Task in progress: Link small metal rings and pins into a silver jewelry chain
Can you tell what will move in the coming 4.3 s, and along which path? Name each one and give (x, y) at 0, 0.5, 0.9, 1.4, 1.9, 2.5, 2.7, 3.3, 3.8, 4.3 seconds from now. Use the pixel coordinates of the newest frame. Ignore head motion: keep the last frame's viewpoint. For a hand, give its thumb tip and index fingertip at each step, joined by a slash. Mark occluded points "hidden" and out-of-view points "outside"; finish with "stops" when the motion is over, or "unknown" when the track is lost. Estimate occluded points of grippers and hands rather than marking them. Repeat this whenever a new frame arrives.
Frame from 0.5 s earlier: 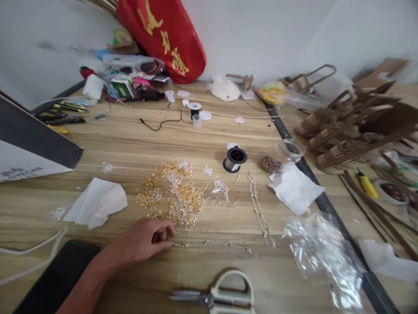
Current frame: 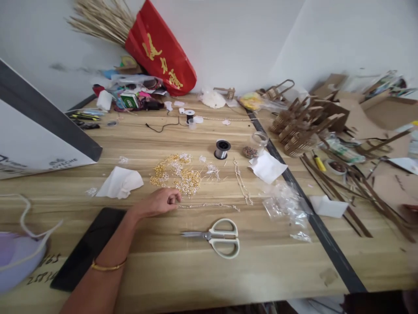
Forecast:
white-handled scissors: (214, 236) (214, 236) (214, 236) (214, 236) (214, 236) (214, 236) (214, 236) (212, 236) (217, 239) (221, 213)
short silver link chain: (208, 206) (208, 208) (205, 206) (205, 204) (205, 207) (208, 206) (207, 206) (211, 206) (216, 204) (214, 201)
left hand: (177, 206)/(180, 204) (174, 210)/(179, 208) (174, 208)/(177, 209) (175, 205)/(176, 209) (175, 206)/(175, 209) (177, 208)/(179, 209) (177, 208)/(180, 209) (184, 209)/(182, 211) (190, 208)/(189, 210) (189, 206)/(189, 208)

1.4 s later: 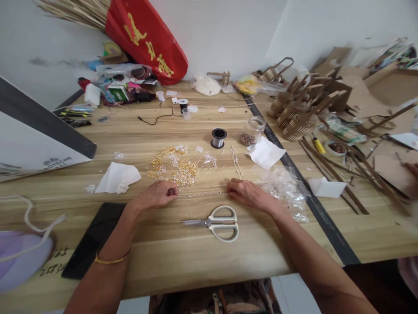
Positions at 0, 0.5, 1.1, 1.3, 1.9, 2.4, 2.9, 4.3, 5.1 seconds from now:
white-handled scissors: (214, 222) (214, 222) (214, 222) (214, 222) (211, 224) (216, 226) (219, 201) (213, 205) (212, 207)
short silver link chain: (202, 194) (202, 196) (205, 196) (204, 195) (208, 195) (214, 193) (211, 190) (213, 191) (213, 193)
left hand: (173, 197)/(174, 200) (173, 198)/(173, 201) (175, 199)/(177, 201) (175, 199)/(178, 200) (182, 200)/(181, 202) (188, 198)/(188, 201) (187, 197)/(187, 199) (185, 194)/(184, 194) (186, 194)/(184, 196)
right hand: (232, 194)/(232, 196) (232, 194)/(230, 195) (236, 190)/(234, 193) (233, 191)/(233, 193) (218, 232)/(213, 220) (229, 234)/(218, 227) (226, 211)/(212, 200) (215, 198)/(204, 210) (210, 202)/(202, 210)

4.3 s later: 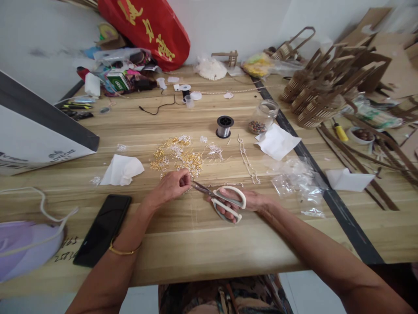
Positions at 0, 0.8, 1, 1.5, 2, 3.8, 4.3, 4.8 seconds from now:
white-handled scissors: (218, 197) (217, 199) (217, 200) (216, 198) hidden (215, 228) stops
short silver link chain: (217, 183) (218, 185) (218, 185) (218, 185) (217, 186) (212, 185) (201, 187) (210, 185)
left hand: (189, 186)/(188, 185) (189, 186)/(187, 188) (189, 186)/(188, 188) (190, 186)/(188, 188) (182, 180)/(179, 179) (184, 180)/(184, 183) (181, 192)/(182, 191) (182, 190)/(183, 193)
right hand: (220, 191)/(208, 202) (215, 195)/(206, 203) stops

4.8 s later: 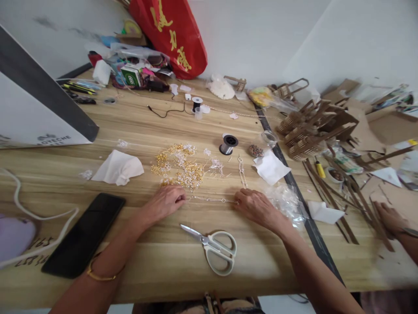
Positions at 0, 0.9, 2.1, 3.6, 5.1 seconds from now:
short silver link chain: (210, 199) (212, 194) (193, 194) (219, 193) (226, 193)
left hand: (182, 199)/(182, 203) (183, 196)/(182, 202) (185, 196)/(186, 199) (187, 195)/(188, 194) (190, 196)/(190, 196)
right hand: (237, 204)/(240, 203) (244, 190)/(241, 192) (199, 190)/(197, 189) (191, 199)/(187, 198) (190, 198)/(190, 197)

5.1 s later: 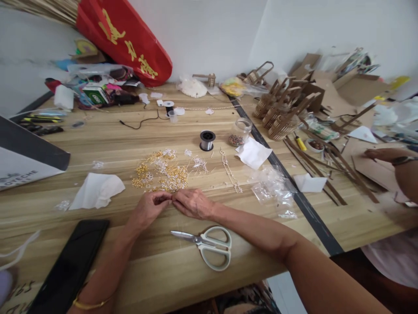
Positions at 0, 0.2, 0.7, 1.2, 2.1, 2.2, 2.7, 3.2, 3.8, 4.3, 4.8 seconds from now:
short silver link chain: (209, 189) (209, 189) (209, 189) (208, 188) (198, 193) (199, 192) (198, 195) (190, 195) stops
left hand: (173, 201)/(175, 201) (174, 201)/(175, 201) (174, 202)/(174, 205) (173, 202)/(172, 206) stops
right hand: (174, 203)/(175, 202) (174, 204)/(174, 201) (173, 204)/(173, 202) (174, 204)/(175, 203) (180, 197)/(179, 201) (177, 206)/(178, 209) (173, 216)/(175, 215) (194, 175)/(191, 174) (192, 171)/(191, 171) (191, 169)/(189, 170) (199, 178)/(196, 179)

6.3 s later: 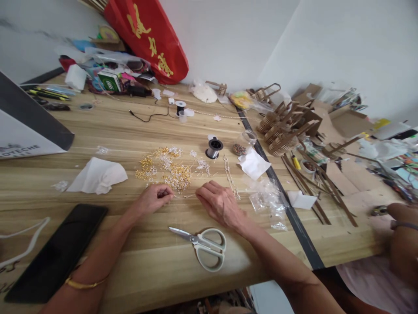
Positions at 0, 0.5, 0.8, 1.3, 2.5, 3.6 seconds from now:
short silver link chain: (187, 197) (187, 193) (186, 194) (205, 191) stops
left hand: (176, 196)/(172, 199) (172, 191)/(172, 194) (173, 193)/(172, 196) (164, 197)/(164, 203) (209, 149)/(205, 133) (194, 152)/(193, 143)
right hand: (200, 196)/(200, 200) (190, 205)/(189, 208) (193, 203)/(192, 207) (196, 207)/(194, 208) (196, 231)/(199, 233) (197, 217)/(195, 218)

